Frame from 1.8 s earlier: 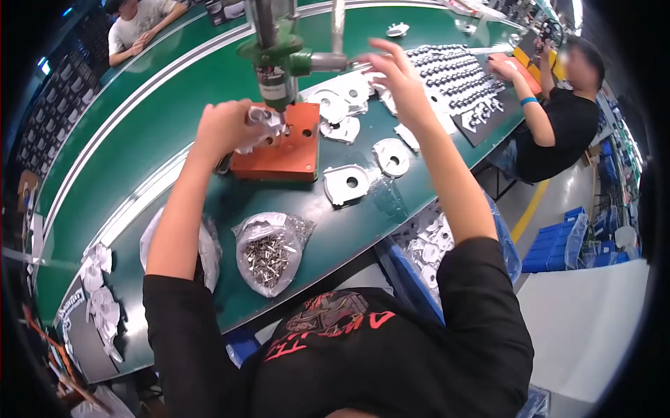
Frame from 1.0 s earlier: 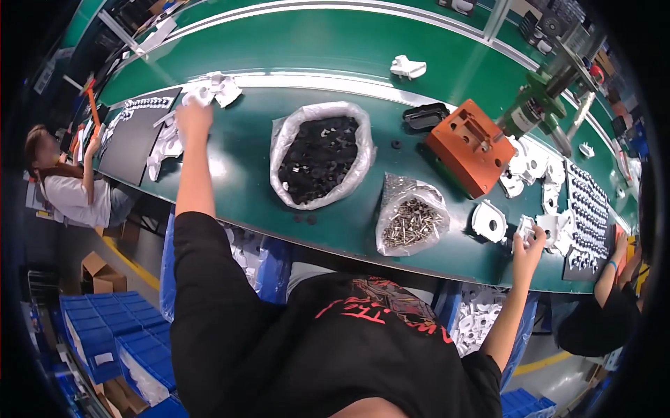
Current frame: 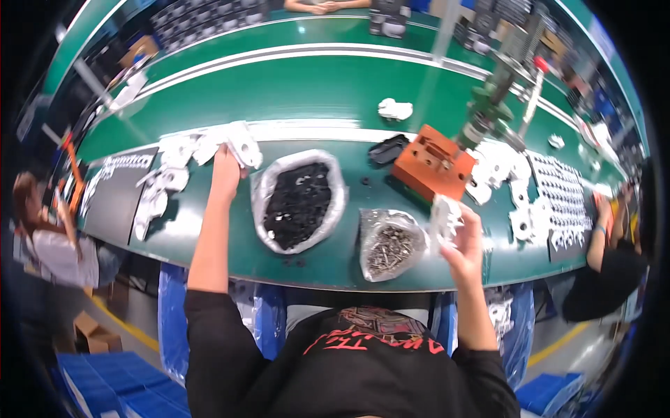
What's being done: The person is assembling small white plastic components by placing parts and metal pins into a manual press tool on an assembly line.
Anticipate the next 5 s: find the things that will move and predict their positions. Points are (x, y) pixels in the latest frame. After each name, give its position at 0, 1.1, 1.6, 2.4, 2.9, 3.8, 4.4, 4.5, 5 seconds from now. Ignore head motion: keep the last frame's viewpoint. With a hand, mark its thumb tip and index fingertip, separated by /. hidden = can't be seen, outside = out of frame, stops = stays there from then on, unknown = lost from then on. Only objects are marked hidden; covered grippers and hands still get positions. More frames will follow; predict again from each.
white plastic housing with tube: (242, 144) (397, 210) (429, 217) (414, 223) (412, 225) (419, 244) (416, 247) (415, 243) (435, 165)
white plastic cover plate: (445, 222) (396, 214) (425, 230) (423, 233) (425, 235) (434, 244) hidden hidden hidden
left hand: (236, 139)/(243, 143) (377, 213)/(379, 192) (399, 251)/(410, 201) (406, 250)/(407, 213) (410, 261)/(412, 220) (403, 274)/(400, 238) (398, 273)/(407, 251) (394, 262)/(409, 245) (418, 172)/(424, 164)
right hand: (442, 247)/(455, 207) (390, 233)/(393, 209) (438, 198)/(402, 190) (434, 203)/(398, 198) (435, 206)/(402, 198) (433, 210)/(400, 205) (426, 214)/(397, 217) (424, 211)/(399, 213) (376, 269)/(377, 252)

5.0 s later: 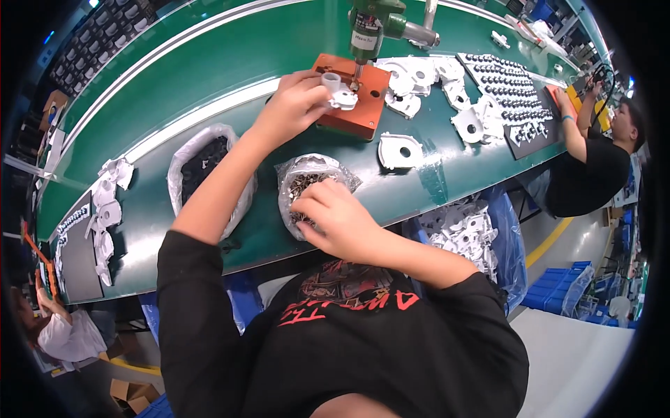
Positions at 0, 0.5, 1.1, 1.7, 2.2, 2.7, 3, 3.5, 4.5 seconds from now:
white plastic housing with tube: (335, 92) (353, 78) (338, 83) stops
small metal pin: hidden hidden hidden (313, 190) (343, 147) (360, 140) (363, 140) hidden hidden
small black plastic washer: hidden hidden hidden hidden (303, 150) (360, 143) (363, 140) (360, 134) (352, 83)
left hand: (321, 106)/(323, 95) (343, 94)/(343, 86) (305, 84)/(312, 66) (220, 157)/(212, 157) (306, 141)/(303, 148) (356, 136)/(349, 147) (357, 133)/(352, 143) (354, 127)/(350, 137) (343, 124)/(337, 88)
right hand: (305, 226)/(296, 208) (308, 214)/(303, 205) (308, 204)/(304, 198) (321, 194)/(317, 187) (345, 154)/(348, 147) (367, 142)/(369, 138) (370, 141)/(374, 139) (362, 145)/(362, 137) (363, 93)/(360, 84)

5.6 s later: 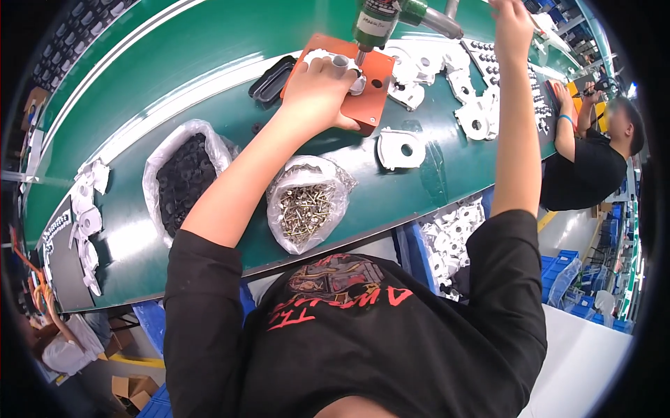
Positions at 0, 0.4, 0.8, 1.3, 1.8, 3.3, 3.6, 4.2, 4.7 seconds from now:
white plastic housing with tube: (337, 70) (325, 71) (330, 69) (342, 68) (340, 69) (240, 68) (213, 70) (200, 49) (200, 49)
white plastic cover plate: (401, 149) (401, 149) (401, 149) (401, 149) (401, 149) (394, 149) (391, 161) (409, 161) (342, 143)
white plastic housing with tube: (96, 175) (96, 175) (96, 175) (96, 175) (96, 175) (96, 175) (96, 175) (100, 159) (217, 157)
metal press lever: (452, 8) (429, 9) (439, 10) (451, 17) (509, 11) outside stops
small black plastic washer: (357, 74) (357, 74) (357, 74) (357, 74) (357, 74) (243, 52) (210, 57) hidden hidden
left hand: (349, 122)/(350, 72) (342, 127)/(346, 70) (341, 125)/(343, 72) (342, 124)/(349, 75) (348, 120)/(334, 70) (246, 64)/(240, 48) (219, 63)/(210, 56) (109, 160)/(101, 158) (203, 163)/(197, 135)

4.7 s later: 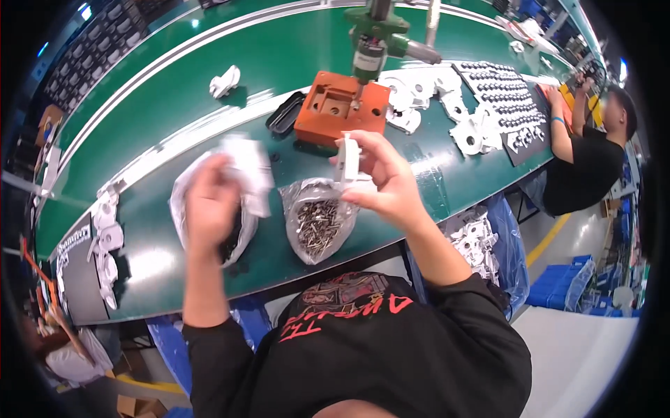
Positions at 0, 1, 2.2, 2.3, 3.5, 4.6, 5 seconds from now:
white plastic cover plate: (351, 164) (302, 125) hidden hidden hidden hidden hidden
white plastic housing with tube: (246, 172) (293, 127) (335, 104) (335, 104) (335, 104) (345, 105) (340, 102)
small metal pin: hidden hidden (311, 218) (311, 217) (416, 190) (397, 143) (366, 93)
left hand: (231, 181)/(226, 157) (280, 152)/(274, 145) (247, 266)/(240, 257) (248, 266)/(241, 258) (342, 72)/(342, 74) (349, 115)/(327, 99) (351, 146)/(346, 101)
right hand: (341, 197)/(347, 134) (311, 214)/(324, 161) (321, 219)/(319, 215) (320, 217)/(319, 213) (421, 188)/(418, 179) (407, 138)/(403, 134) (371, 90)/(370, 88)

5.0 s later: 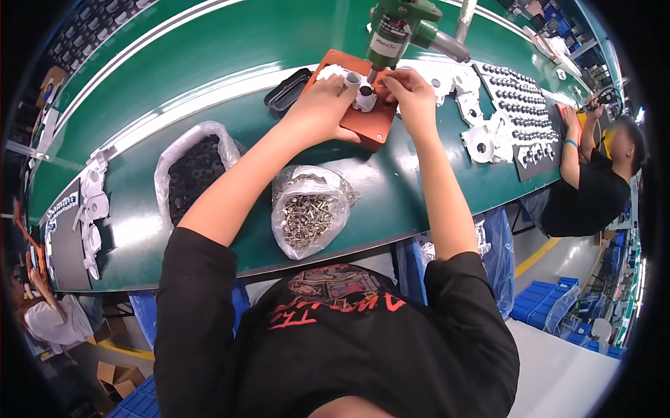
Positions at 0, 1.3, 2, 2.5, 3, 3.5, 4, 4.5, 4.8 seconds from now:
white plastic housing with tube: (351, 86) (346, 88) (342, 86) (346, 88) (343, 86) (358, 88) (323, 77) (169, 71) (169, 71)
white plastic cover plate: (479, 144) (479, 144) (479, 144) (479, 144) (479, 144) (471, 145) (474, 159) (476, 166) (482, 183)
metal press lever: (466, 19) (466, 19) (458, 65) (447, 107) (461, 15) (465, 8) stops
left hand: (355, 134)/(357, 86) (355, 134)/(354, 90) (357, 138)/(351, 89) (358, 140)/(355, 88) (354, 137)/(347, 92) (347, 86)/(351, 66) (335, 78)/(319, 57) (184, 84)/(169, 81) (86, 217)/(79, 213)
right hand: (387, 78)/(386, 75) (475, 28)/(473, 24) unknown

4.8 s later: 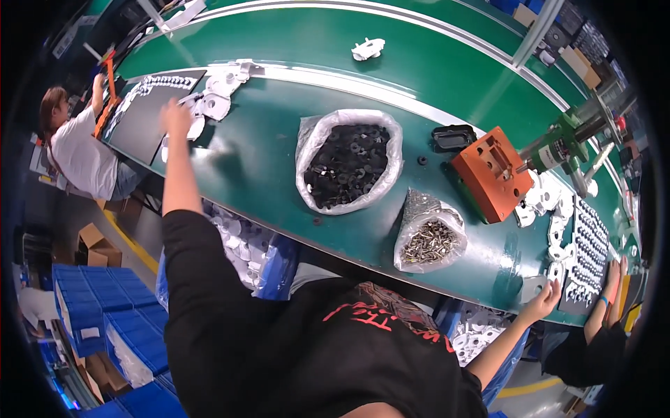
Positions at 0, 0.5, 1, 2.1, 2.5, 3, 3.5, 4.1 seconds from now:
white plastic cover plate: (534, 288) (505, 258) (498, 262) (455, 263) (451, 270) (486, 263) (427, 199) hidden
white plastic housing with tube: (167, 149) (166, 152) (372, 187) (439, 257) (439, 267) (466, 245) (439, 204) (507, 170)
left hand: (186, 111)/(181, 103) (161, 147)/(159, 143) (335, 169)/(345, 152) (428, 249)/(440, 240) (427, 258)/(439, 251) (437, 266)/(443, 223) (405, 205)/(398, 192) (486, 161)/(491, 160)
right hand: (548, 286)/(557, 282) (503, 260)/(520, 244) (482, 268)/(506, 247) (418, 282)/(467, 231) (415, 295)/(467, 235) (469, 287)/(498, 214) (436, 248)/(444, 237) (424, 245)/(427, 239)

